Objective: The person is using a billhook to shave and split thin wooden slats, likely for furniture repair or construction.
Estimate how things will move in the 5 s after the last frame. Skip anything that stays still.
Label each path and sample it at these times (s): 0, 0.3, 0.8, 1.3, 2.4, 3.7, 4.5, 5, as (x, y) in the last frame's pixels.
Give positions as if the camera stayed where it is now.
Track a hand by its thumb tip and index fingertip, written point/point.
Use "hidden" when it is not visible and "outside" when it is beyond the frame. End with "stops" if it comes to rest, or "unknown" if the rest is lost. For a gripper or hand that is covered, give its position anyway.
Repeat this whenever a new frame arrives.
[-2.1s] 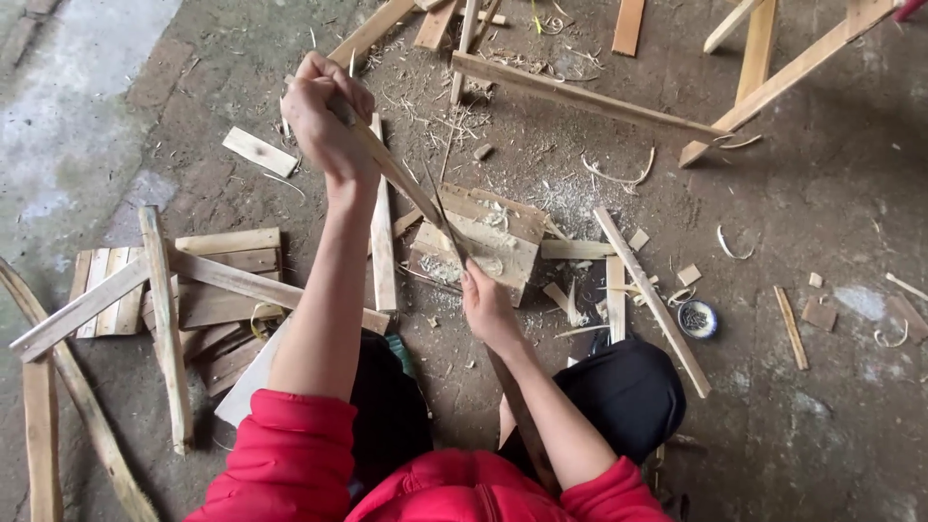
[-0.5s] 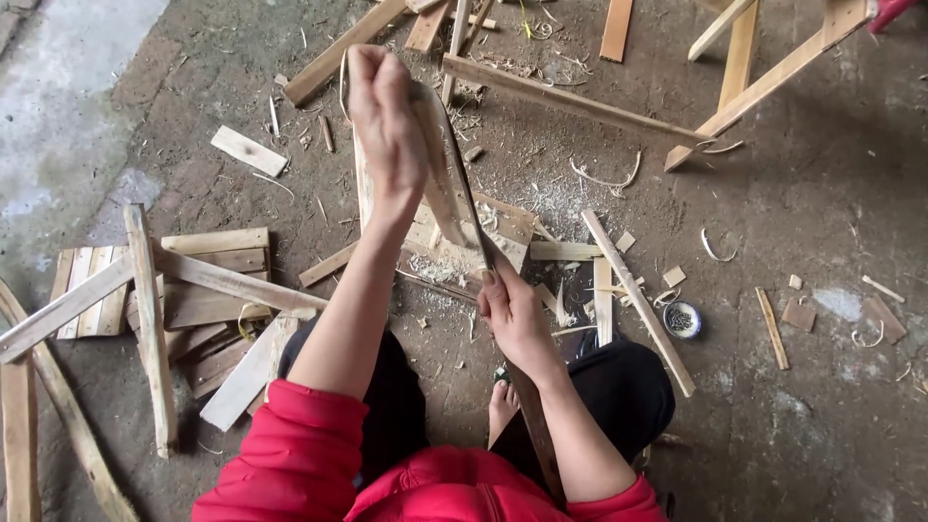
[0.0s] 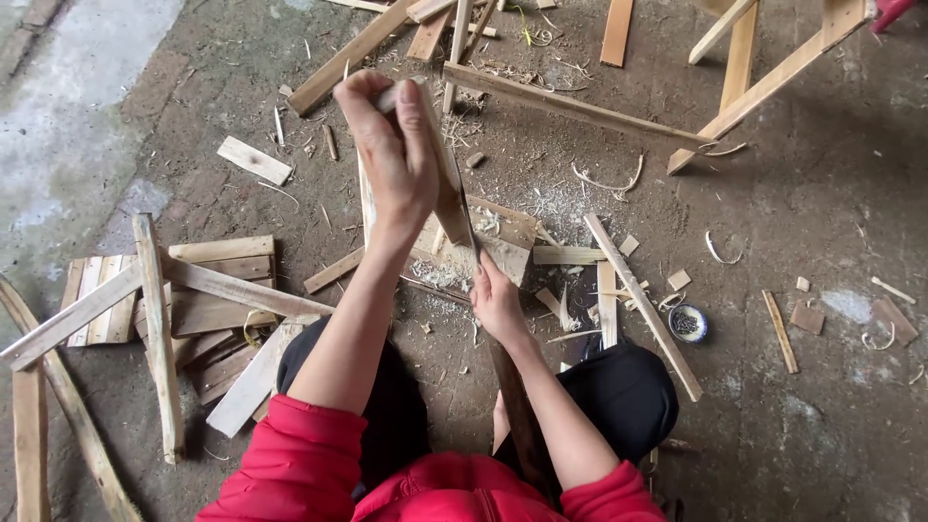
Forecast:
billhook with long wooden handle: (494, 322) (483, 300) (485, 292) (483, 293) (466, 302) (445, 326) (492, 337) (456, 335)
long wooden slat: (439, 174) (419, 171) (423, 177) (427, 178) (395, 170) (348, 182) (323, 191) (335, 206)
left hand: (402, 85)/(395, 89) (367, 85)/(358, 86) (370, 88)/(367, 90) (381, 94)/(376, 92) (328, 92)/(329, 90) (224, 110)/(225, 116) (175, 138)/(188, 148) (180, 137)/(193, 148)
right hand: (475, 269)/(475, 238) (458, 258)/(451, 220) (465, 252)/(455, 212) (467, 252)/(458, 214) (443, 257)/(439, 219) (414, 270)/(411, 249) (470, 279)/(467, 258) (430, 282)/(426, 257)

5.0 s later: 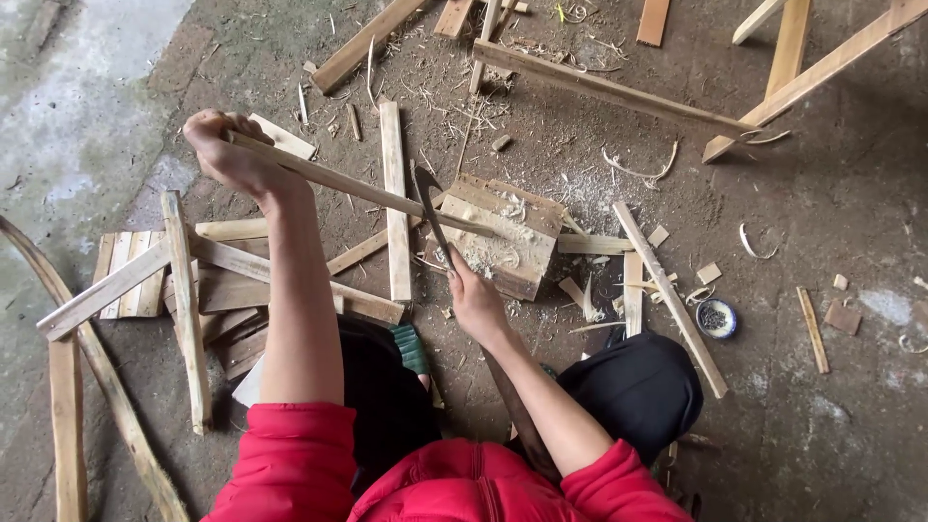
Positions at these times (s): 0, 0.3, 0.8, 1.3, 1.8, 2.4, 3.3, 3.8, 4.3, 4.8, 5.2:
billhook with long wooden handle: (477, 326) (484, 339) (500, 341) (533, 347) (532, 355) (535, 356) (533, 354) (535, 366) (508, 402) (521, 383) (517, 375)
long wooden slat: (362, 190) (367, 195) (385, 198) (403, 194) (396, 192) (422, 184) (414, 177) (411, 182) (395, 183) (372, 181) (368, 182)
left hand: (210, 114)/(223, 126) (222, 110)/(234, 125) (292, 113)/(296, 117) (329, 98)/(328, 89) (256, 107)/(307, 66) (410, 93)/(409, 94) (411, 103)/(410, 108) (404, 96)/(401, 102) (392, 102)/(387, 104) (377, 105)/(378, 116) (361, 109)/(361, 113)
right hand: (453, 271)/(450, 245) (457, 288)/(455, 257) (469, 284)/(463, 263) (507, 297)/(512, 264) (506, 299)/(506, 274) (511, 303)/(515, 279) (509, 296)/(506, 279) (508, 312)/(505, 295) (479, 370)/(480, 374) (500, 347)/(498, 347) (501, 338)/(497, 339)

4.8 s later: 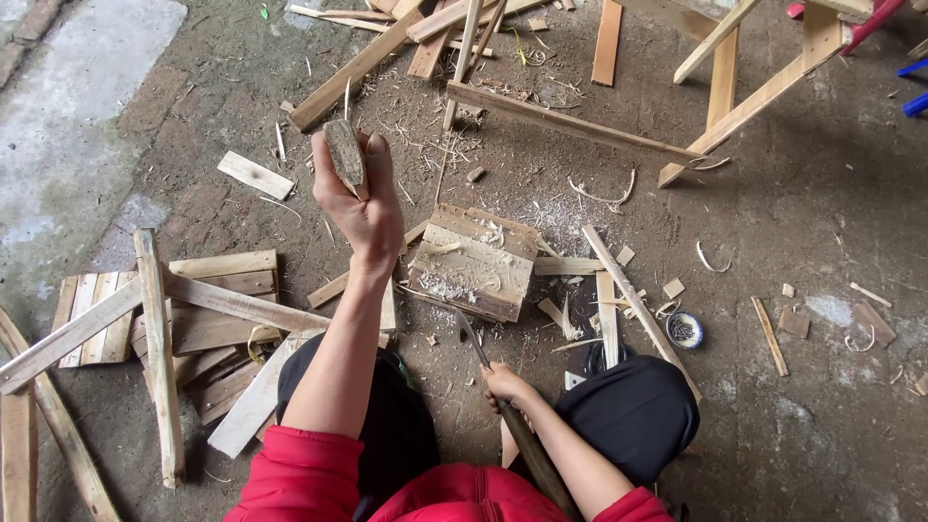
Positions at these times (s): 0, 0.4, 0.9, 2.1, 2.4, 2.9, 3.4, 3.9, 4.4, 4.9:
billhook with long wooden handle: (506, 406) (502, 397) (503, 392) (566, 312) (554, 324) (574, 319) (563, 321) (553, 323) (545, 324) (538, 327)
long wooden slat: (370, 200) (367, 201) (371, 196) (470, 184) (477, 193) (494, 215) (496, 212) (496, 215) (488, 212) (485, 215)
left hand: (374, 133)/(375, 143) (361, 136)/(361, 140) (368, 134)/(368, 146) (483, 174)/(471, 158) (489, 185)/(477, 162) (505, 232)/(492, 180) (509, 235)/(489, 201) (508, 219)/(495, 179) (499, 210)/(485, 197) (499, 226)/(473, 199)
right hand: (484, 370)/(482, 372) (485, 361)/(480, 363) (487, 356)/(480, 358) (536, 253)/(531, 276) (531, 271)/(518, 230) (545, 247)/(525, 270) (579, 204)/(548, 280) (549, 234)/(522, 209) (535, 242)/(516, 210) (529, 244)/(505, 213)

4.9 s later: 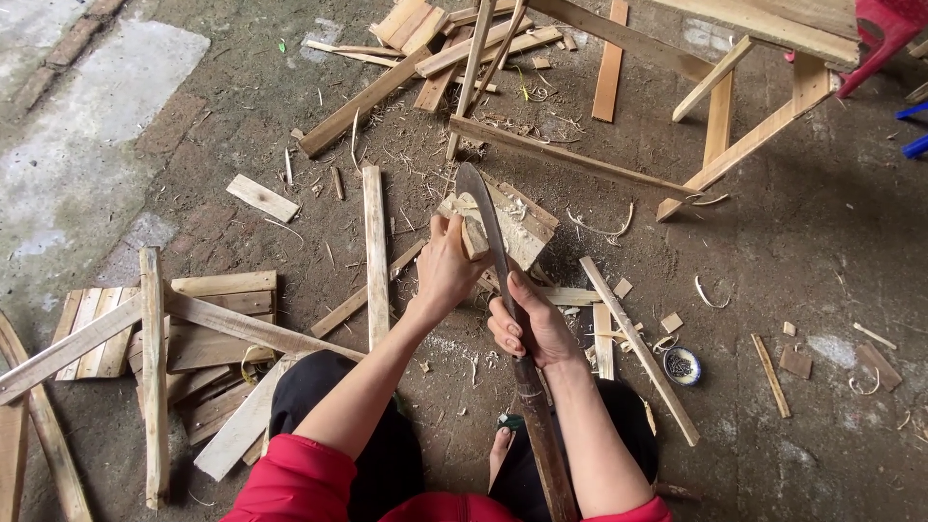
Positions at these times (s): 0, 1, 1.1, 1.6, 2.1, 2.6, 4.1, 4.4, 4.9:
left hand: (489, 255)/(465, 228) (483, 265)/(465, 228) (478, 275)/(464, 235) (479, 266)/(468, 240) (479, 267)/(466, 243) (479, 265)/(463, 244) (476, 258)/(463, 233) stops

